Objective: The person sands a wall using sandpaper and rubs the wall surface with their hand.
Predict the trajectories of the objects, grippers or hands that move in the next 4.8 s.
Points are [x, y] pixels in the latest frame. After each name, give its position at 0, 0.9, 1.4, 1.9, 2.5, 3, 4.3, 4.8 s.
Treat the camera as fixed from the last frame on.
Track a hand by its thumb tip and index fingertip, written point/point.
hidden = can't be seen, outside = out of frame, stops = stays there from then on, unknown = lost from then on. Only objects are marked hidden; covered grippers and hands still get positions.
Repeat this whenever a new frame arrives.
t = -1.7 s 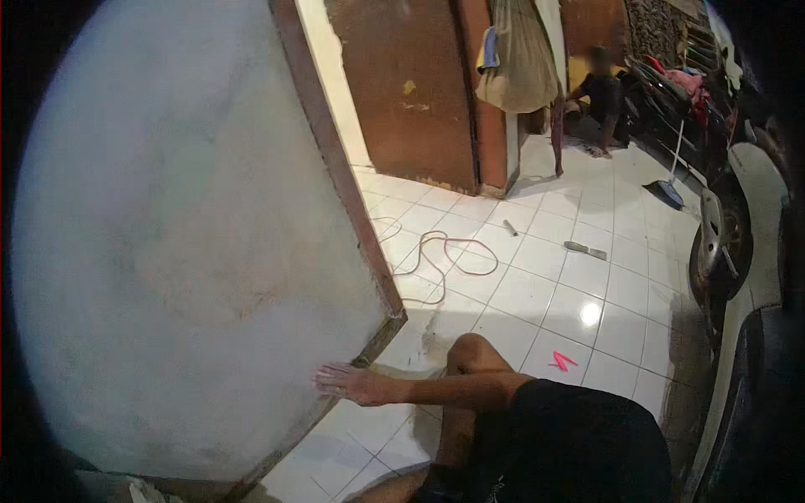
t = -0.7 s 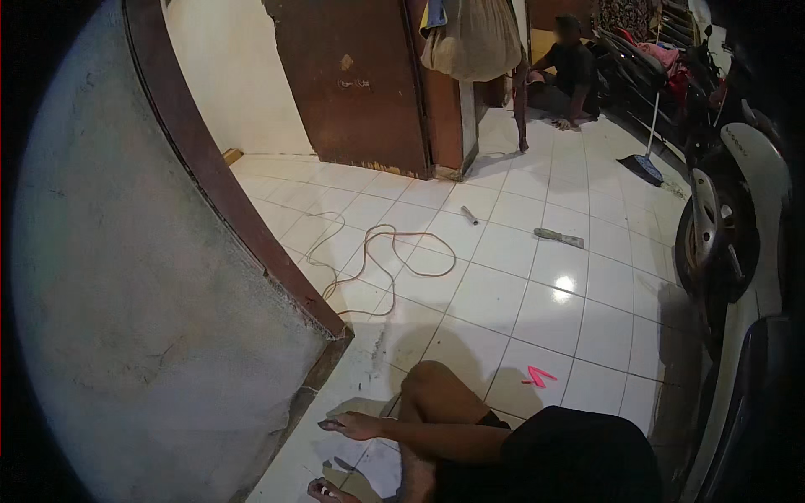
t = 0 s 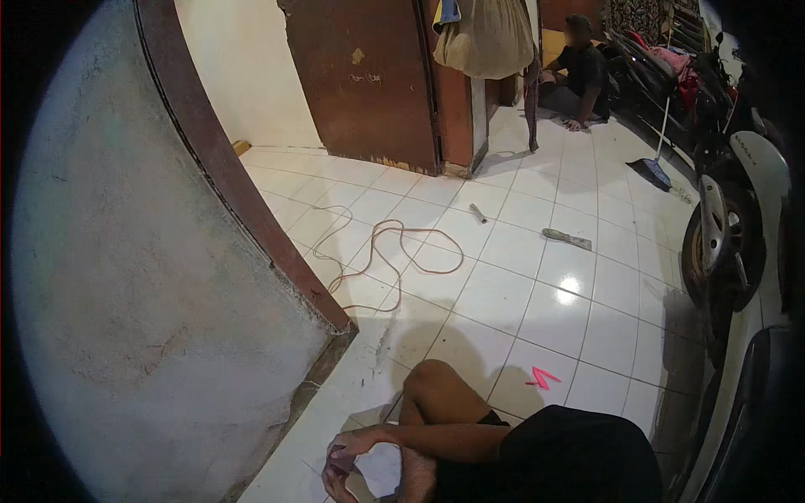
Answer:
folded piece of sandpaper: [340, 458] [231, 454] [89, 391] [56, 358] [45, 353] [57, 366] [65, 372] [81, 379]
left hand: [333, 464]/[326, 461] [239, 460]/[226, 447] [115, 380]/[84, 371] [81, 359]/[55, 341] [70, 344]/[42, 335] [81, 363]/[51, 351] [88, 373]/[60, 357] [104, 382]/[78, 366]
right hand: [332, 457]/[330, 457] [341, 439]/[345, 433] [343, 442]/[349, 439] [348, 444]/[354, 437] [346, 444]/[352, 438] [347, 446]/[352, 439] [354, 448]/[357, 442] [360, 447]/[361, 440]

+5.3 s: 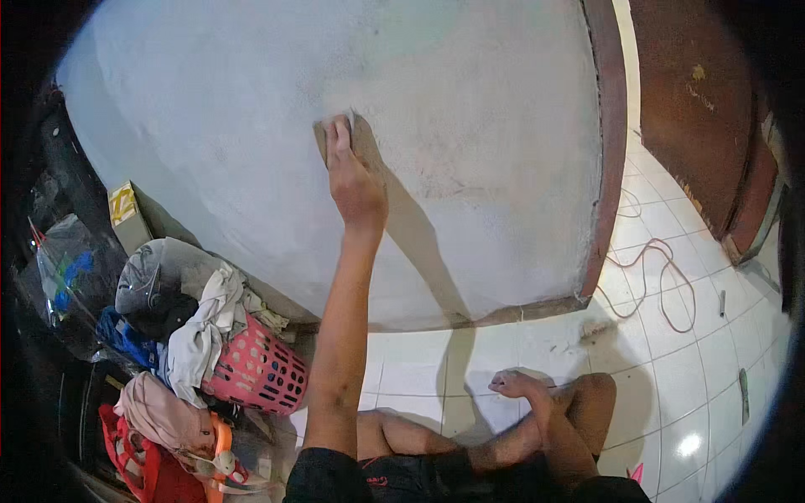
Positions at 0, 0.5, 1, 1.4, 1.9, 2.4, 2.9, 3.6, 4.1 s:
folded piece of sandpaper: [332, 133] [316, 101] [336, 150] [330, 143] [369, 177] [414, 221] [389, 188] [374, 164] [381, 192]
left hand: [358, 154]/[341, 123] [341, 124]/[323, 93] [359, 165]/[343, 139] [358, 163]/[336, 137] [395, 198]/[380, 172] [428, 236]/[416, 213] [416, 205]/[394, 182] [402, 185]/[379, 161] [402, 203]/[386, 180]

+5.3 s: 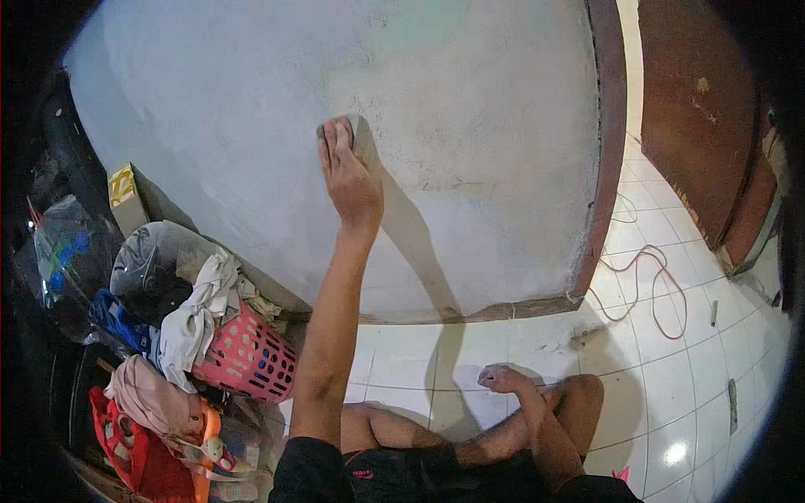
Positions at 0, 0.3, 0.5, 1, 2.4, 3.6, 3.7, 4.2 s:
folded piece of sandpaper: [335, 136] [325, 107] [343, 130] [368, 165] [416, 210] [405, 175] [420, 202] [405, 163]
left hand: [358, 147]/[343, 122] [354, 120]/[334, 93] [368, 144]/[349, 121] [391, 183]/[372, 157] [434, 225]/[421, 203] [427, 197]/[412, 170] [434, 216]/[421, 191] [431, 189]/[415, 161]

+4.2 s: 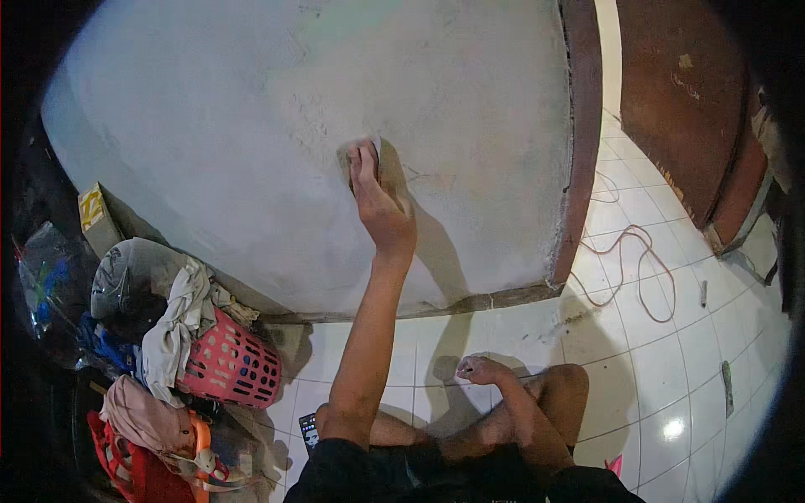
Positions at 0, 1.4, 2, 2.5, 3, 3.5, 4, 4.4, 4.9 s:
folded piece of sandpaper: [358, 158] [366, 139] [361, 159] [380, 191] [381, 199] [380, 200] [381, 201] [384, 203] [387, 206]
left hand: [389, 184]/[368, 156] [397, 161]/[374, 134] [391, 179]/[378, 154] [397, 212]/[387, 188] [398, 219]/[388, 195] [397, 219]/[388, 196] [398, 221]/[389, 198] stops
right hand: [458, 375]/[462, 368] [458, 374]/[461, 366] [453, 380]/[452, 372] [478, 391]/[473, 380] [485, 389]/[479, 378] [492, 387]/[484, 375] [496, 384]/[488, 372] [495, 388]/[486, 376] [500, 384]/[492, 371]

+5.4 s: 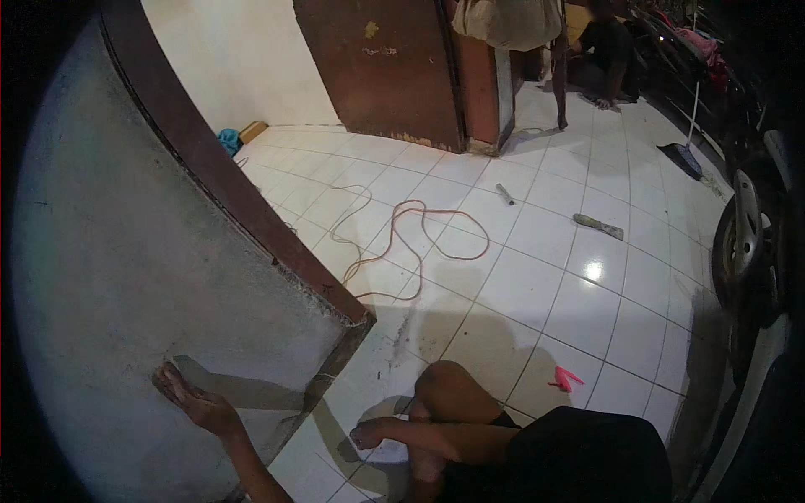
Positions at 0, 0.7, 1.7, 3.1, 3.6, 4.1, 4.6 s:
folded piece of sandpaper: [167, 377] [173, 382] [156, 359] [150, 332] [183, 353] [185, 354] [192, 356]
left hand: [187, 382]/[166, 368] [193, 386]/[172, 372] [181, 365]/[159, 349] [179, 343]/[154, 323] [206, 358]/[183, 341] [211, 359]/[188, 343] [214, 362]/[194, 346]
right hand: [391, 442]/[375, 429] [431, 451]/[383, 436] [382, 448]/[380, 450] [386, 466]/[391, 464] stops

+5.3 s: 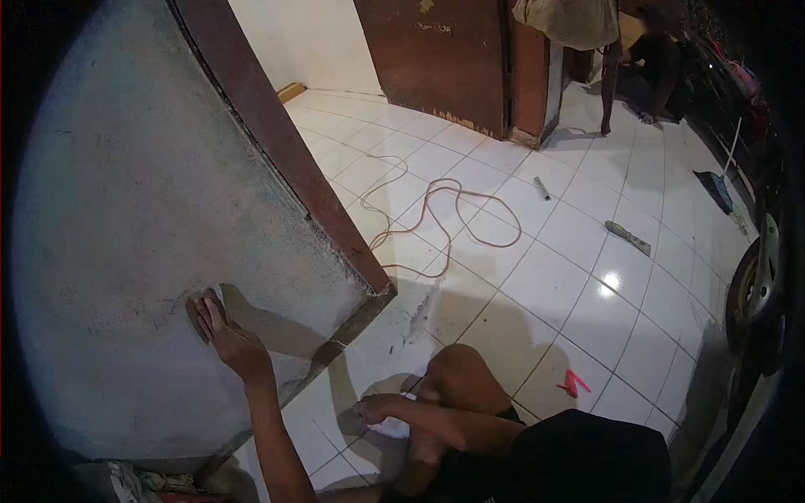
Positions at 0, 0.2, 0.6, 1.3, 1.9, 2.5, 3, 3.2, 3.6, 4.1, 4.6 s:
folded piece of sandpaper: [204, 307] [204, 307] [205, 309] [206, 309] [209, 309] [161, 305] [161, 308] [141, 306] [177, 331] [183, 323] [322, 389]
right hand: [387, 445]/[389, 441] [387, 444]/[389, 441] [386, 445]/[387, 441] [388, 445]/[389, 442] [385, 442]/[384, 438] [360, 423]/[359, 417] [363, 426]/[359, 422] [370, 431]/[366, 426] [373, 430]/[370, 426] [368, 428]/[366, 422] [331, 388]/[336, 385]

